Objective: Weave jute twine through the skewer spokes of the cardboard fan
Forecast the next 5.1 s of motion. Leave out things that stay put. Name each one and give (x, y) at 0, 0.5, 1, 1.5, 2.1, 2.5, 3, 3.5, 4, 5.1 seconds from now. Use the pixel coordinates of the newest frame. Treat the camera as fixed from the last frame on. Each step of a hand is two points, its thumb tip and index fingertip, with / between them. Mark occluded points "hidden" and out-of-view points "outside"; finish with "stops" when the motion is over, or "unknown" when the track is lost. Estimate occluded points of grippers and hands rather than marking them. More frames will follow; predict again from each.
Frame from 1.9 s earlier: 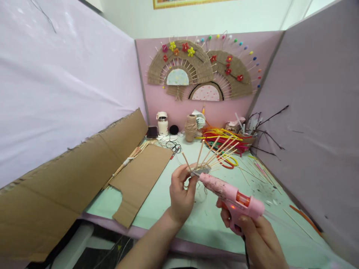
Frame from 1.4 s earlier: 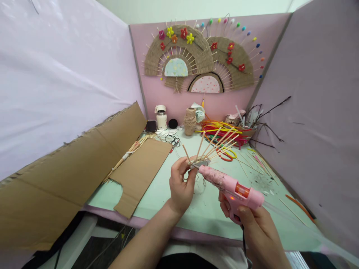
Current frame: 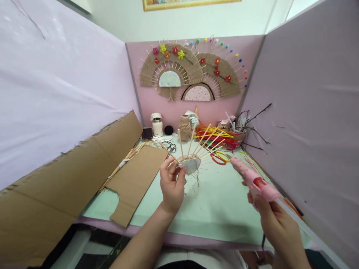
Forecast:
pink hot glue gun: (241, 188) (251, 186) (252, 192) stops
cardboard fan with skewer spokes: (190, 164) (189, 166) (188, 169) (186, 167) (186, 170) (189, 170) (185, 168) (183, 168) (183, 169) (186, 151)
jute twine strand: (197, 179) (196, 182) (194, 184) (187, 187) (193, 180) (202, 169) (202, 167) (203, 167) (202, 168) (185, 170)
left hand: (185, 168)/(173, 160) (183, 168)/(172, 162) (183, 172)/(174, 164) (185, 180)/(179, 171) (184, 179)/(176, 173) (182, 178)/(178, 172) (179, 175)/(174, 170) (177, 174)/(170, 169) (175, 173)/(168, 168) (182, 159)/(183, 155)

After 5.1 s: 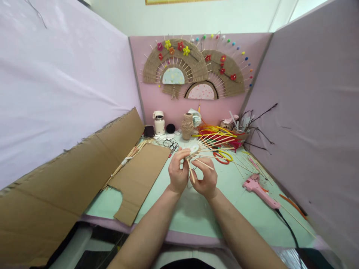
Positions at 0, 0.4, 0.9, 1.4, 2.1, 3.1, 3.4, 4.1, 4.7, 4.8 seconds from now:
cardboard fan with skewer spokes: (192, 150) (194, 150) (193, 150) (188, 150) (192, 155) (179, 144) (179, 145) (191, 150) stops
jute twine strand: (192, 169) (193, 169) (193, 167) (191, 172) (195, 174) (201, 151) (201, 153) (204, 160) (202, 168) (202, 168)
left hand: (188, 158)/(190, 154) (189, 160)/(192, 156) (189, 160)/(190, 154) (186, 154)/(182, 150) (195, 158)/(190, 149) (180, 154)/(184, 143) (177, 155)/(183, 143) (189, 159)/(197, 149) (188, 157)/(181, 151) (187, 156)/(180, 151)
right hand: (192, 170)/(190, 163) (193, 169)/(191, 161) (192, 169)/(192, 159) (196, 156)/(201, 152) (195, 156)/(196, 159) (216, 150)/(215, 150) (219, 153)/(218, 153) (211, 148)/(215, 147) (209, 149)/(213, 148) (208, 149)/(212, 148)

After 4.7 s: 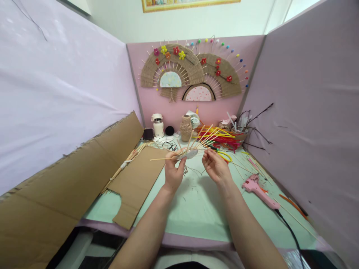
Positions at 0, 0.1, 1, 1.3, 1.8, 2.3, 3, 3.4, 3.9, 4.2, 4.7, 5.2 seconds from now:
cardboard fan with skewer spokes: (188, 154) (188, 154) (189, 155) (189, 155) (184, 153) (187, 154) (189, 154) (187, 152) (184, 151) (181, 150) (179, 149) (186, 152)
jute twine strand: (200, 170) (200, 169) (200, 170) (201, 169) (201, 166) (209, 159) (212, 156) (200, 156) (199, 155) (206, 154) (193, 160) (194, 164)
left hand: (185, 159)/(178, 154) (185, 158)/(177, 153) (186, 157)/(178, 152) (187, 157)/(181, 154) (182, 155)/(176, 150) (186, 158)/(184, 154) (188, 159)/(185, 155) (184, 156)/(179, 152) (180, 153)/(171, 150) (178, 152)/(168, 149) (174, 150)/(164, 149) (185, 154)/(180, 149)
right hand: (206, 150)/(210, 149) (206, 151)/(210, 150) (206, 152)/(210, 150) (207, 152)/(211, 150) (215, 148)/(219, 147) (220, 149)/(220, 148) (224, 142)/(224, 139) (205, 157)/(203, 159) (204, 157)/(208, 154) (211, 149)/(210, 153) (194, 157)/(195, 160) (194, 154)/(192, 150)

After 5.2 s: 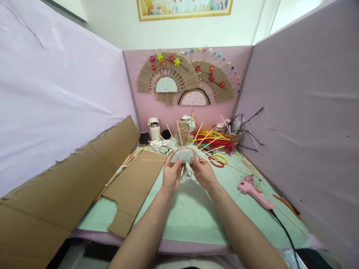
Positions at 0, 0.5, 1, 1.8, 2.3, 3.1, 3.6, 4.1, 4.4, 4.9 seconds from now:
cardboard fan with skewer spokes: (183, 155) (174, 153) (176, 156) (176, 156) (175, 154) (160, 151) (156, 152) (167, 153) stops
jute twine strand: (191, 167) (185, 166) (202, 159) (199, 160) (191, 162) (190, 156) (205, 156) (196, 164) (186, 168) (184, 167)
left hand: (182, 158)/(177, 152) (173, 156)/(171, 152) (177, 158)/(173, 153) (178, 158)/(175, 154) (173, 156)/(171, 154) (154, 153)/(157, 152) (149, 153)/(153, 152) (162, 153)/(162, 152) (169, 156)/(167, 153) (167, 154)/(165, 153)
right hand: (191, 158)/(189, 153) (190, 161)/(189, 163) (211, 146)/(214, 143) (205, 146)/(203, 145) (194, 164)/(191, 167) (202, 156)/(199, 157) (256, 149)/(257, 148) (208, 156)/(206, 155) (186, 162)/(185, 160) (187, 162)/(188, 165)

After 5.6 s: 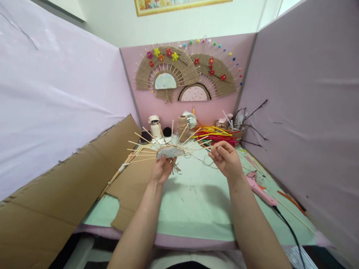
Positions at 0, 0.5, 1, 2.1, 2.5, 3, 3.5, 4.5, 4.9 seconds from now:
cardboard fan with skewer spokes: (170, 152) (176, 154) (175, 154) (169, 151) (170, 151) (175, 153) (173, 153) (179, 155) (178, 157)
jute twine strand: (203, 158) (209, 160) (210, 159) (190, 156) (192, 156) (203, 159) (206, 163) (216, 168) (215, 170)
left hand: (165, 152)/(164, 152) (171, 156)/(170, 153) (173, 156)/(171, 153) (163, 151)/(163, 151) (166, 152)/(164, 151) (172, 155)/(170, 153) (171, 154)/(169, 152) (177, 157)/(175, 154) (179, 158)/(177, 155)
right hand: (217, 147)/(218, 148) (221, 145)/(219, 143) (219, 142)/(216, 142) (195, 164)/(194, 167) (198, 155)/(199, 156) (218, 160)/(215, 153) (234, 151)/(228, 147) (190, 163)/(190, 150) (185, 166)/(185, 154)

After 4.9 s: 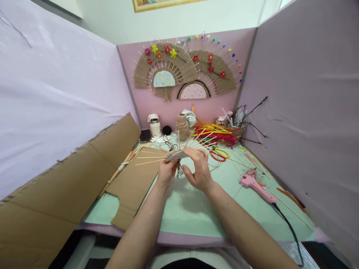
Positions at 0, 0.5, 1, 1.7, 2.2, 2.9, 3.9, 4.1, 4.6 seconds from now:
cardboard fan with skewer spokes: (177, 155) (179, 156) (176, 156) (176, 157) (174, 156) (173, 151) (169, 151) (168, 150) (166, 150)
jute twine strand: (214, 168) (214, 168) (212, 167) (213, 166) (211, 165) (191, 151) (188, 151) (189, 151) (202, 156)
left hand: (178, 157)/(176, 153) (179, 157)/(177, 153) (180, 157)/(177, 152) (181, 157)/(179, 154) (179, 157)/(176, 153) (169, 153)/(168, 150) (162, 150)/(164, 149) (162, 150)/(162, 149) (161, 149)/(160, 148)
right hand: (184, 165)/(183, 152) (185, 163)/(185, 150) (181, 165)/(180, 153) (180, 167)/(179, 154) (180, 168)/(176, 157) (192, 153)/(193, 147) (194, 154)/(189, 153) (194, 152)/(193, 151) (212, 145)/(212, 147)

